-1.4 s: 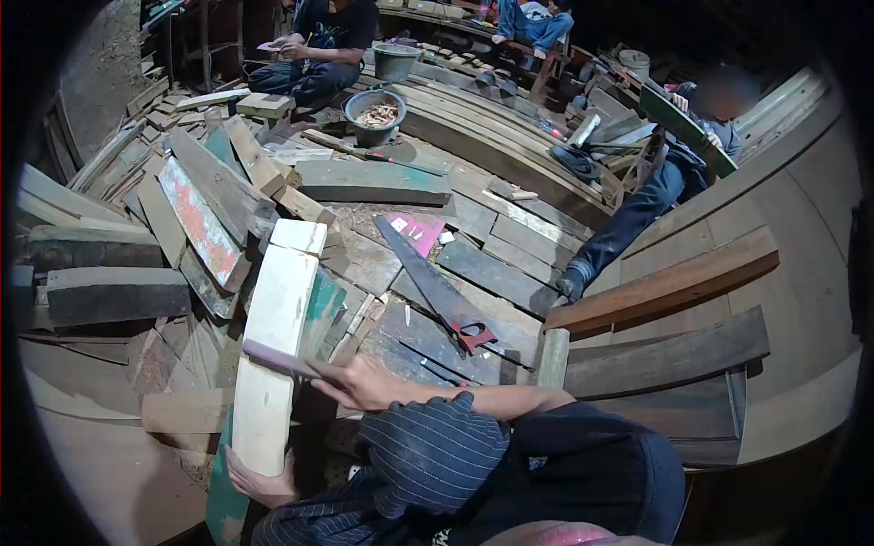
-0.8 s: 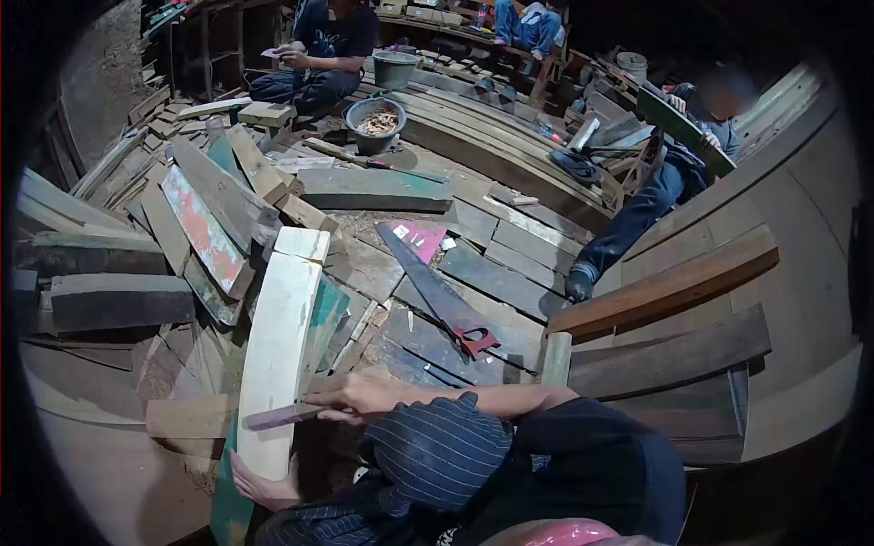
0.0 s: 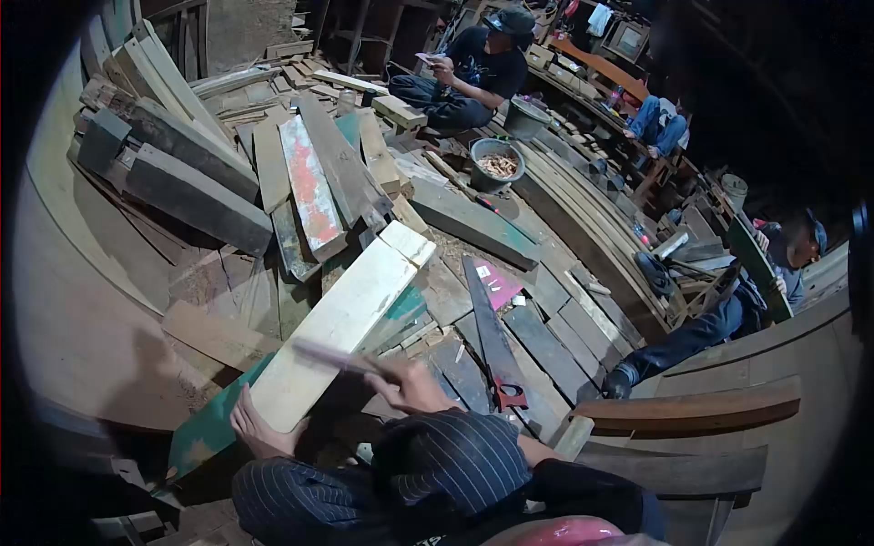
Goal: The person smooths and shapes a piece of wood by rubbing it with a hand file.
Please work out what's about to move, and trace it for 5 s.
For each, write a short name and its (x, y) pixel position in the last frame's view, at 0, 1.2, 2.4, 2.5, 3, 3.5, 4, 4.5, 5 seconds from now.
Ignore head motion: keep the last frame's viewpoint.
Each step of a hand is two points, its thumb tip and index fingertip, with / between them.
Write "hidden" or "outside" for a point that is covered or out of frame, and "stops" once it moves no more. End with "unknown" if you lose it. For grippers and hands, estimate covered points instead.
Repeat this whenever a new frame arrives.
purple hand file: (337, 359) (348, 338) (334, 370) (358, 322) (369, 307) (366, 305) (362, 315) (341, 344) (334, 345)
right hand: (374, 373)/(371, 350) (379, 362)/(374, 341) (369, 386)/(358, 366) (374, 347)/(371, 324) (375, 349)/(367, 324) (373, 360)/(360, 339) (374, 349)/(371, 322) (362, 372)/(354, 345) (363, 371)/(356, 347)

